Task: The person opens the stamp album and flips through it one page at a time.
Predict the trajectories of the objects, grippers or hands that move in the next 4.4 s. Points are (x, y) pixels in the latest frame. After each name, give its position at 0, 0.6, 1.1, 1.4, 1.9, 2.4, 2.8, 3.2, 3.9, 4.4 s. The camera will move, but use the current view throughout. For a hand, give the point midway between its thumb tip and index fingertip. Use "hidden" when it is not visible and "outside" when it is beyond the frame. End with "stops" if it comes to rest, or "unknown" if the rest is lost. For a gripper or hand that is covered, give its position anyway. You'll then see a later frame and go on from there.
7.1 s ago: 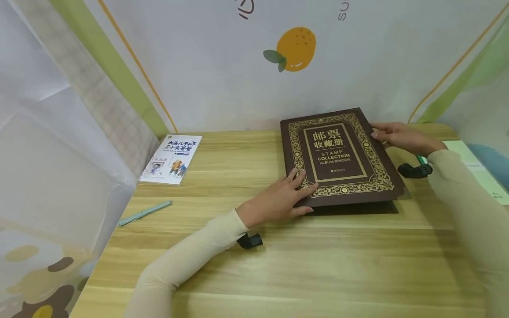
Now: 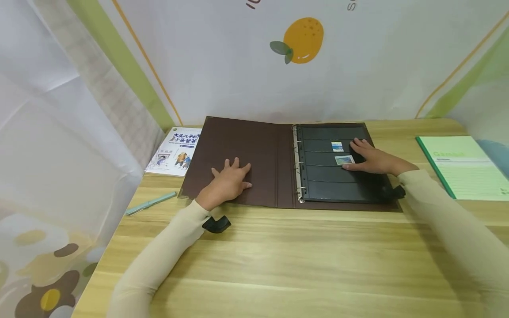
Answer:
black album page with two landscape stamps: (340, 163) (340, 163) (340, 163) (340, 163) (343, 162) (343, 162) (342, 161) (344, 160) (345, 149) (339, 140)
left hand: (252, 175) (279, 181) stops

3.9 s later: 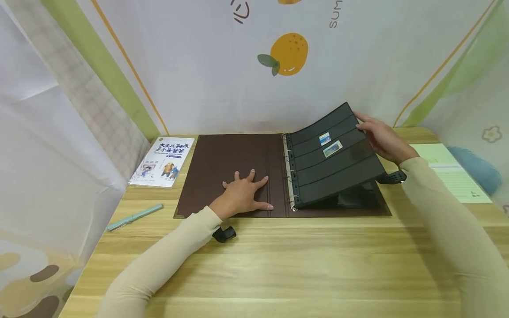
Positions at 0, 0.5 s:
right hand: (357, 115) (342, 99)

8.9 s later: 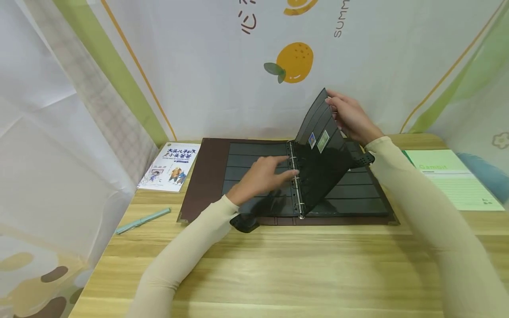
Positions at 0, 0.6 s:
black album page with blue and green stamps: (325, 152) (301, 162)
left hand: (295, 166) (306, 124)
right hand: (327, 93) (300, 91)

